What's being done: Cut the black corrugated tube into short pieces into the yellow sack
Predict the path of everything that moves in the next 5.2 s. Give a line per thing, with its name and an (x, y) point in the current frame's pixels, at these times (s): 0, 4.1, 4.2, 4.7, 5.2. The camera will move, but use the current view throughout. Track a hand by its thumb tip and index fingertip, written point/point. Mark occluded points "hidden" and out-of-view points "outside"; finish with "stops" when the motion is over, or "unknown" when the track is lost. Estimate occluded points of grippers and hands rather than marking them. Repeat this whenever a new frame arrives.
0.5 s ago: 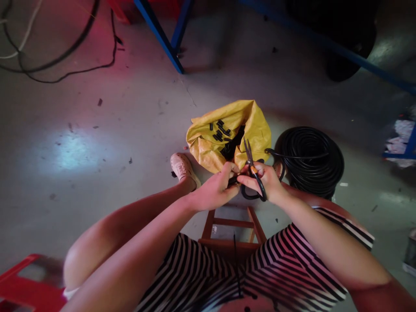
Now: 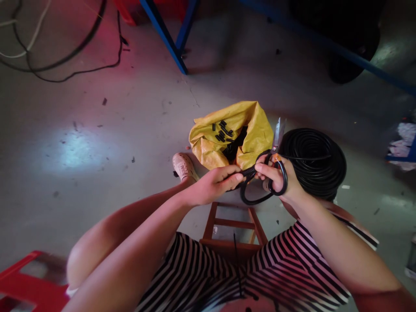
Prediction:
black corrugated tube: (248, 174) (219, 171) (214, 174) (196, 171) (193, 160)
black and orange scissors: (274, 157) (262, 177) (259, 179) (262, 198) (295, 181)
left hand: (246, 175)/(238, 186) (194, 110)/(204, 130) (176, 102)/(189, 130) (108, 88)/(125, 131) outside
right hand: (254, 164)/(257, 165) (245, 188)/(257, 179) (244, 188)/(255, 183) (257, 222)/(261, 213) (280, 186)/(287, 181)

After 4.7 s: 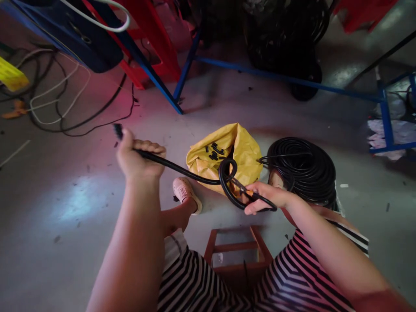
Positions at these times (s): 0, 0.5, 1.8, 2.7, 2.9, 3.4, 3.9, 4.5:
black corrugated tube: (188, 174) (186, 168) (222, 169) (217, 206) (224, 224) (221, 165) (225, 164) (226, 169)
black and orange scissors: (248, 192) (280, 178) (307, 184) (270, 173) (259, 169) (248, 177) (245, 183) (241, 184)
left hand: (127, 126)/(136, 152) (27, 137)/(52, 159) (195, 116)/(192, 115) (212, 164)/(209, 169) (231, 180)/(228, 185) (219, 170)/(218, 175) (225, 168)/(223, 178) (227, 172)/(222, 181)
right hand: (246, 213)/(250, 207) (267, 184)/(274, 181) (294, 182)/(300, 183) unknown

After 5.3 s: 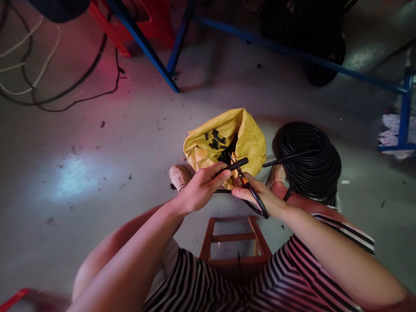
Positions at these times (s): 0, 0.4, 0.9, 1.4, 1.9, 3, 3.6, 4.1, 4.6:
black corrugated tube: (229, 168) (229, 169) (220, 168) (220, 170) (214, 169) (231, 181) (219, 162) (224, 165) (224, 167)
black and orange scissors: (244, 181) (243, 179) (238, 181) (236, 179) (236, 181) (246, 168) (242, 185) stops
left hand: (231, 172)/(223, 182) (231, 173)/(220, 184) (222, 172)/(213, 183) (223, 174)/(216, 184) (218, 169)/(210, 181) (237, 184)/(232, 192) (216, 163)/(214, 172) (226, 168)/(223, 174) (226, 168)/(222, 178)
right hand: (231, 190)/(236, 187) (229, 188)/(236, 188) (226, 191)/(240, 193) (224, 189)/(232, 190) (224, 188)/(237, 193) (230, 177)/(238, 179) (229, 195)/(237, 193) (229, 192)/(237, 191) (228, 190)/(236, 190)

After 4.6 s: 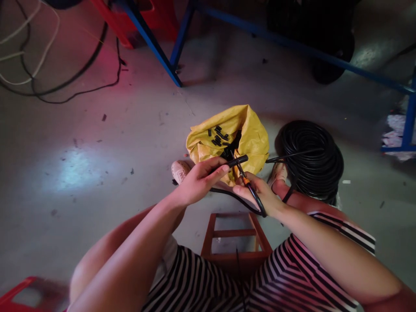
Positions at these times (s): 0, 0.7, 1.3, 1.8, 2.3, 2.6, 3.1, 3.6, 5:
black corrugated tube: (229, 165) (229, 164) (228, 164) (231, 171) (228, 171) (228, 169) (230, 177) (226, 173) (226, 171)
left hand: (232, 166)/(227, 176) (231, 165)/(226, 176) (231, 166)/(226, 177) (233, 173)/(229, 182) (230, 173)/(224, 184) (229, 172)/(224, 182) (234, 179)/(228, 188) (228, 174)/(221, 183) (227, 172)/(219, 181)
right hand: (232, 188)/(240, 187) (232, 188)/(240, 189) (232, 187)/(240, 188) (232, 189)/(238, 188) (232, 191)/(245, 193) (233, 192)/(248, 192) (231, 192)/(241, 190) (230, 190)/(242, 192) (230, 187)/(245, 191)

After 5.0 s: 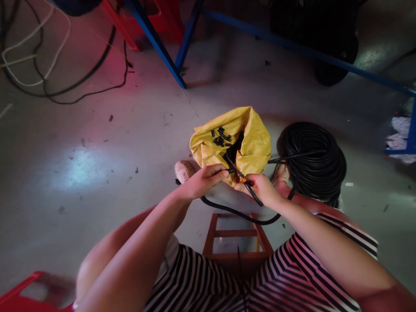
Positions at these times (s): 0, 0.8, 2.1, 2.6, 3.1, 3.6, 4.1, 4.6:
black and orange scissors: (244, 180) (257, 166) (248, 183) (250, 185) (249, 187) (247, 183) (247, 185) (248, 181)
left hand: (230, 172)/(222, 181) (228, 168)/(227, 174) (235, 171)/(232, 179) (239, 179)/(239, 184) (236, 179)/(237, 183) (233, 174)/(233, 179) (236, 180)/(236, 184) (234, 174)/(233, 180)
right hand: (232, 187)/(247, 191) (243, 174)/(250, 177) (236, 191)/(242, 189) (234, 199)/(241, 186) (234, 198)/(245, 188) (234, 195)/(250, 191) (235, 195)/(247, 189) (234, 190)/(249, 189)

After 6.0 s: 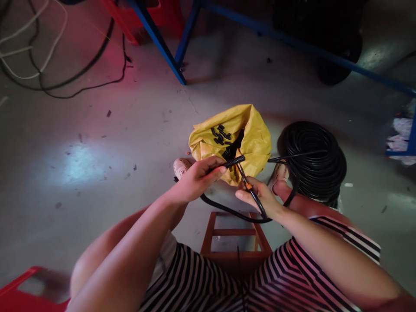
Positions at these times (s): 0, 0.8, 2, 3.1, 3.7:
black corrugated tube: (228, 164) (229, 167) (231, 180) (228, 166) (230, 168)
left hand: (228, 167)/(225, 173) (234, 168)/(234, 174) (235, 181)/(238, 184) (229, 169)/(228, 174) (232, 171)/(233, 176)

